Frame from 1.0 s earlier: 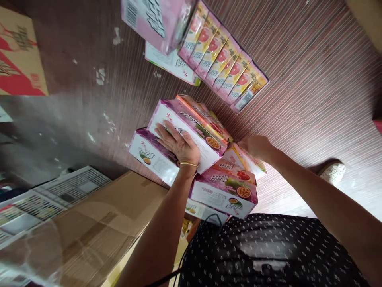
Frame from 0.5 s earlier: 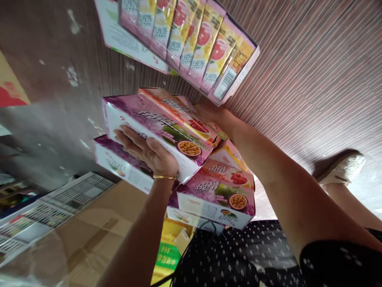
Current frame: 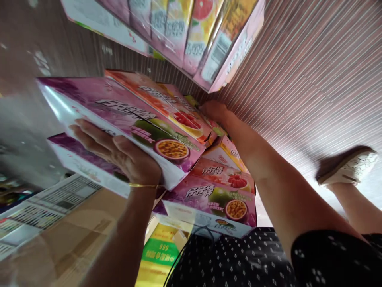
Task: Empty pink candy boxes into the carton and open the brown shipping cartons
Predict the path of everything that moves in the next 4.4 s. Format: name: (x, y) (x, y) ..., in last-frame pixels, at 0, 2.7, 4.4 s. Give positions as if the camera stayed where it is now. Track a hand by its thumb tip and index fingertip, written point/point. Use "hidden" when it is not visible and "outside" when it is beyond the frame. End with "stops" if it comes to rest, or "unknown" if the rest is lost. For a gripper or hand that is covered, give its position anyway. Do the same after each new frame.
small utility knife: hidden (275, 224) (292, 174)
left hand: (119, 128)/(74, 102) (218, 195)/(204, 179) (225, 192)/(210, 176)

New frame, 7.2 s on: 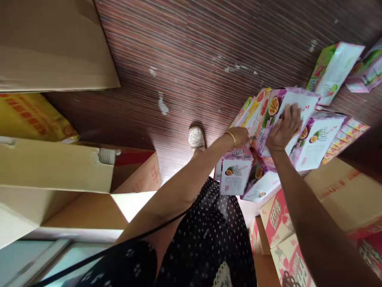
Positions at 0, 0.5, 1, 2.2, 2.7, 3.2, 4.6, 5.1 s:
small utility knife: hidden hidden hidden (234, 123) (199, 155) (221, 151) hidden hidden
left hand: (248, 134)/(244, 137) (251, 125)/(247, 129) (236, 125)/(233, 130) (232, 121)/(229, 126) (202, 161)/(209, 162) (223, 154)/(228, 153) (218, 142)/(218, 142) (216, 142)/(216, 143)
right hand: (280, 119)/(285, 104) (278, 120)/(285, 105) (277, 121)/(284, 104) (274, 119)/(281, 104) (251, 166)/(254, 148) (240, 174)/(247, 160) (239, 172)/(248, 160) (241, 173)/(245, 163)

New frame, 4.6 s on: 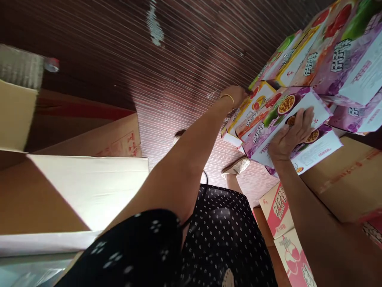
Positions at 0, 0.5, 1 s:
left hand: (242, 95)/(238, 100) (231, 104)/(229, 107) (228, 122)/(227, 124)

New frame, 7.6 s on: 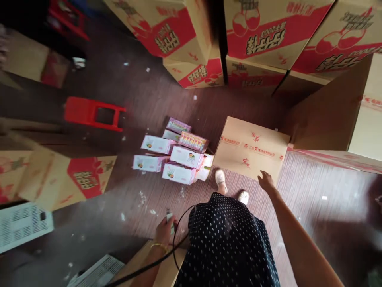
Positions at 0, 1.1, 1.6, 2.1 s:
small utility knife: (169, 218) hidden hidden (186, 207)
sealed brown shipping carton with red-printed tape: (252, 149) (253, 157) (248, 151) (248, 165)

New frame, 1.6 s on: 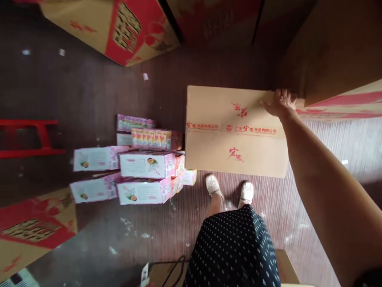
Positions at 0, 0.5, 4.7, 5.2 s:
small utility knife: hidden (150, 253) (153, 142) (86, 14)
sealed brown shipping carton with red-printed tape: (237, 132) (242, 153) (320, 78) (320, 78)
right hand: (266, 96)/(278, 90) (284, 149)/(295, 143) (146, 131)/(148, 133) outside/(99, 14)

